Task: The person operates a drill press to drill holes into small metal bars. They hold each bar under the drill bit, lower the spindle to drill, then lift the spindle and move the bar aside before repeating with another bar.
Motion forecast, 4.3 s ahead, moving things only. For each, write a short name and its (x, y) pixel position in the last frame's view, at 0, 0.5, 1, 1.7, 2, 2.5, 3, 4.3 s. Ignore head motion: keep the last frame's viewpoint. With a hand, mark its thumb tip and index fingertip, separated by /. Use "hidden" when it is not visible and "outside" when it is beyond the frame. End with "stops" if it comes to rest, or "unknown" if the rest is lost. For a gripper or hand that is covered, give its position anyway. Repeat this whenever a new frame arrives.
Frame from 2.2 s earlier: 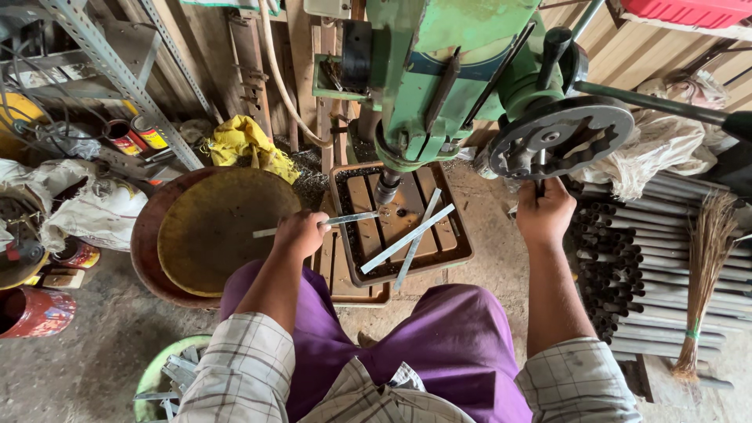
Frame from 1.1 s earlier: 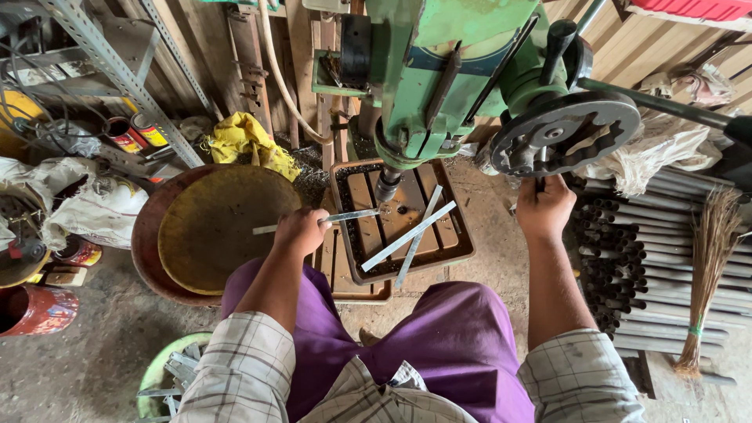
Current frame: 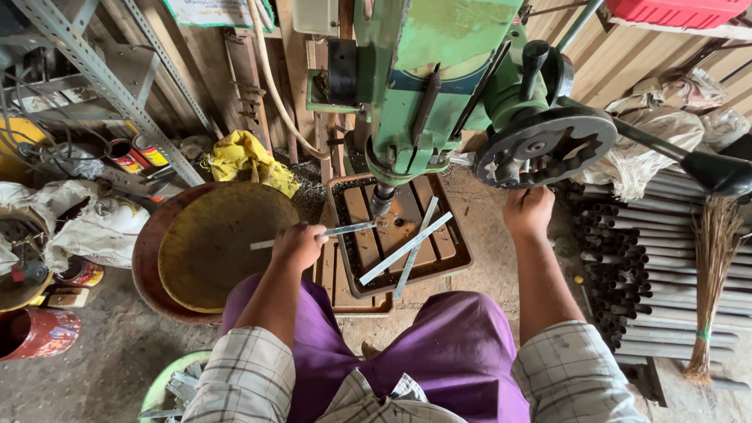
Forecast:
flat metal bar: (317, 234) (311, 245) (291, 211) (302, 225) (310, 235) stops
left hand: (324, 238)/(324, 237) (307, 251)/(318, 246) (297, 208)/(299, 201) (297, 228)/(309, 226) (321, 230)/(319, 235) (324, 229)/(324, 234) stops
right hand: (521, 173)/(516, 186) (543, 194)/(548, 203) (538, 195)/(543, 199) (533, 192)/(533, 193) (530, 193)/(533, 192) (529, 193)/(532, 196) (528, 191)/(534, 203) (521, 181)/(526, 190)

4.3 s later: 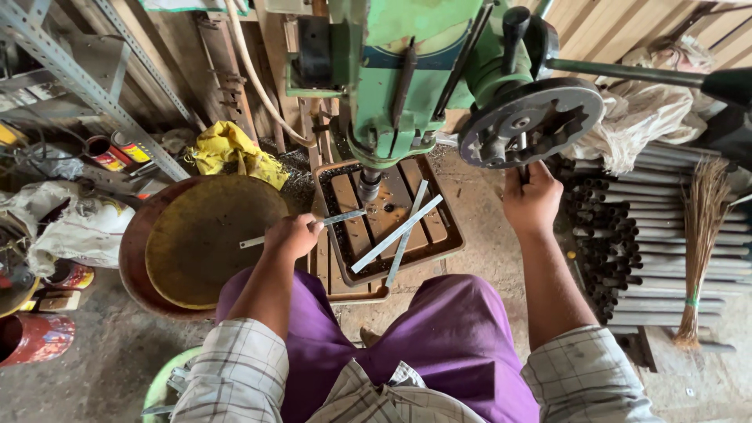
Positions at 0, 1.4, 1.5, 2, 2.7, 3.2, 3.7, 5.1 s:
flat metal bar: (304, 228) (306, 228) (306, 228) (307, 227) (300, 225) (173, 327) hidden hidden
flat metal bar: (397, 234) (397, 234) (397, 234) (397, 234) (397, 234) (397, 234) (397, 234) (296, 230)
drill press feed wheel with lever handles: (523, 122) (538, 124) (534, 123) (537, 125) (533, 119) (539, 108) (549, 103) (513, 125)
left hand: (320, 223)/(316, 222) (321, 224)/(319, 225) (321, 225)/(318, 226) (322, 224)/(318, 225) (314, 223)/(312, 225) (177, 342)/(173, 342) (183, 273)/(178, 264) (294, 229)/(280, 233)
right hand: (512, 163)/(517, 171) (521, 160)/(519, 164) (520, 159)/(519, 162) (520, 159)/(518, 165) (546, 171)/(539, 181) (540, 170)/(541, 181) (536, 171)/(545, 183) (512, 185)/(520, 185)

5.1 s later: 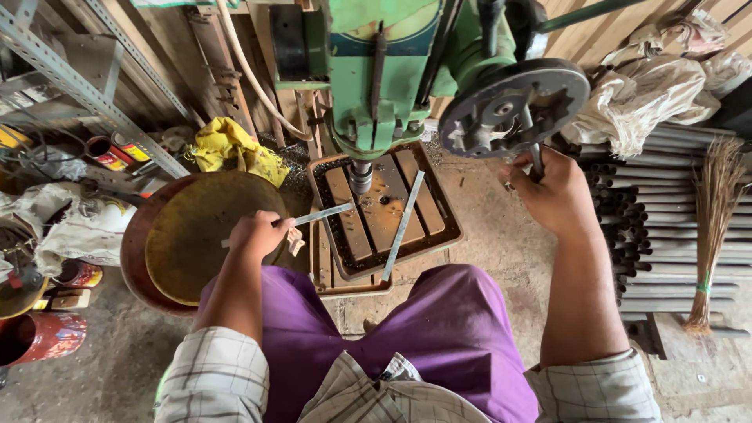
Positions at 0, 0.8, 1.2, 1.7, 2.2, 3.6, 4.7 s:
flat metal bar: (294, 223) (300, 222) (299, 222) (296, 224) (296, 225) (297, 222) (272, 204)
drill press feed wheel with lever handles: (508, 109) (520, 111) (525, 110) (524, 111) (527, 110) (523, 108) (513, 106)
left hand: (293, 222)/(279, 227) (304, 219)/(292, 227) (304, 217)/(292, 224) (309, 224)/(300, 223) (310, 224)/(307, 222) (308, 222)/(307, 220) (266, 214)/(270, 217)
right hand: (508, 171)/(517, 171) (501, 170)/(514, 173) (503, 155)/(513, 168) (507, 155)/(508, 152) (507, 153)/(506, 149) (503, 148)/(505, 151) (524, 165)/(528, 166)

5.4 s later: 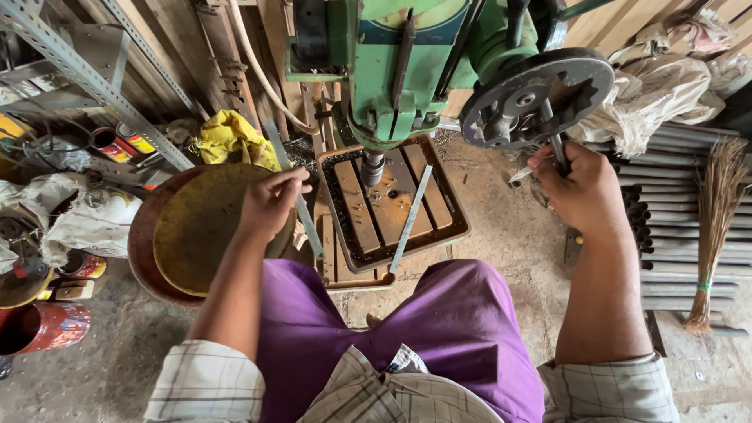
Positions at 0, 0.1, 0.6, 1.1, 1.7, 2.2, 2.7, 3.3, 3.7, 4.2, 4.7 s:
flat metal bar: (294, 188) (289, 167) (329, 241) (283, 193) (311, 220) stops
drill press feed wheel with lever handles: (529, 99) (529, 98) (528, 100) (533, 104) (534, 105) (545, 106) (543, 106) (549, 106) (536, 104) stops
left hand: (295, 180)/(302, 169) (290, 175)/(306, 163) (330, 238)/(327, 243) (286, 188)/(275, 192) (325, 211)/(311, 214) (326, 209)/(313, 215) (327, 209)/(312, 217) (326, 209)/(311, 211) (329, 216)/(321, 214) stops
right hand: (538, 166)/(540, 161) (538, 165)/(541, 160) (535, 164)/(541, 163) (537, 164)/(541, 162) (531, 164)/(539, 164) (527, 160)/(534, 164) (526, 159)/(533, 163) (529, 150)/(529, 154) (524, 147)/(526, 148) (520, 141)/(522, 144) (518, 140)/(520, 142)

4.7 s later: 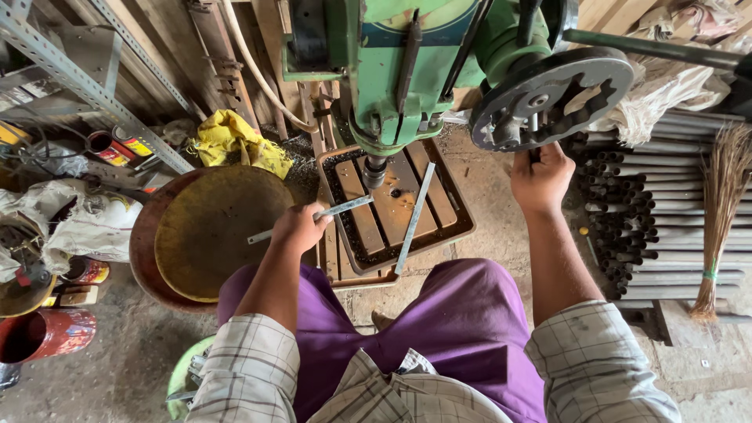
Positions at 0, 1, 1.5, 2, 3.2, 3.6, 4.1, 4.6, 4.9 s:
flat metal bar: (311, 219) (310, 218) (245, 234) hidden hidden hidden hidden hidden hidden
flat metal bar: (415, 219) (415, 219) (415, 219) (415, 219) (377, 233) (317, 221) (312, 217) stops
drill press feed wheel with lever handles: (541, 100) (546, 98) (553, 91) (554, 84) (528, 99) (535, 102) (547, 100) stops
left hand: (329, 216)/(325, 215) (328, 216)/(326, 214) (251, 240)/(242, 241) (167, 284)/(149, 299) (357, 242)/(365, 236) (317, 228)/(326, 226) (304, 221)/(303, 217) stops
right hand: (524, 138)/(526, 140) (543, 143)/(535, 157) (570, 144)/(561, 161) (567, 143)/(556, 158) (559, 145)/(551, 157) (553, 145)/(545, 160) stops

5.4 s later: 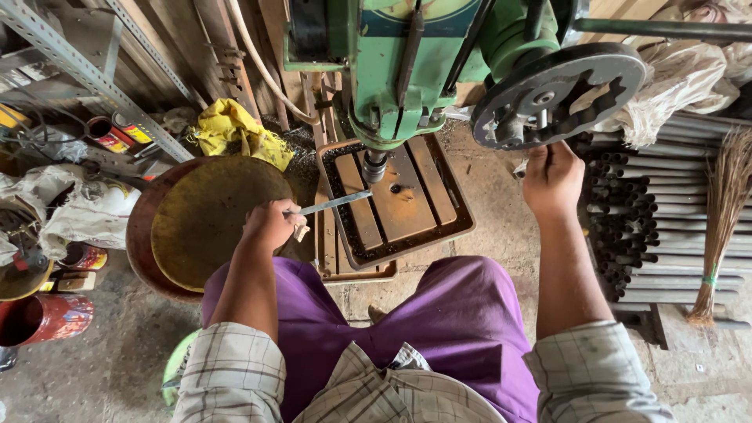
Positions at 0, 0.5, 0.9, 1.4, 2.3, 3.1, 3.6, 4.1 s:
flat metal bar: (308, 211) (307, 212) (306, 211) (307, 211) (306, 208) (297, 195) (297, 182) (281, 210)
drill press feed wheel with lever handles: (548, 98) (547, 95) (554, 96) (559, 97) (569, 98) (556, 89) stops
left hand: (300, 215)/(297, 210) (328, 210)/(326, 206) (328, 207)/(326, 204) (329, 206)/(326, 203) (330, 204)/(328, 199) (300, 206)/(302, 199) (307, 184)/(307, 194) (312, 198)/(295, 211)
right hand: (541, 141)/(534, 147) (536, 137)/(534, 150) (537, 136)/(533, 151) (538, 135)/(535, 151) (532, 136)/(530, 156) (554, 149)/(559, 166) (550, 150)/(552, 162) (546, 150)/(553, 162)

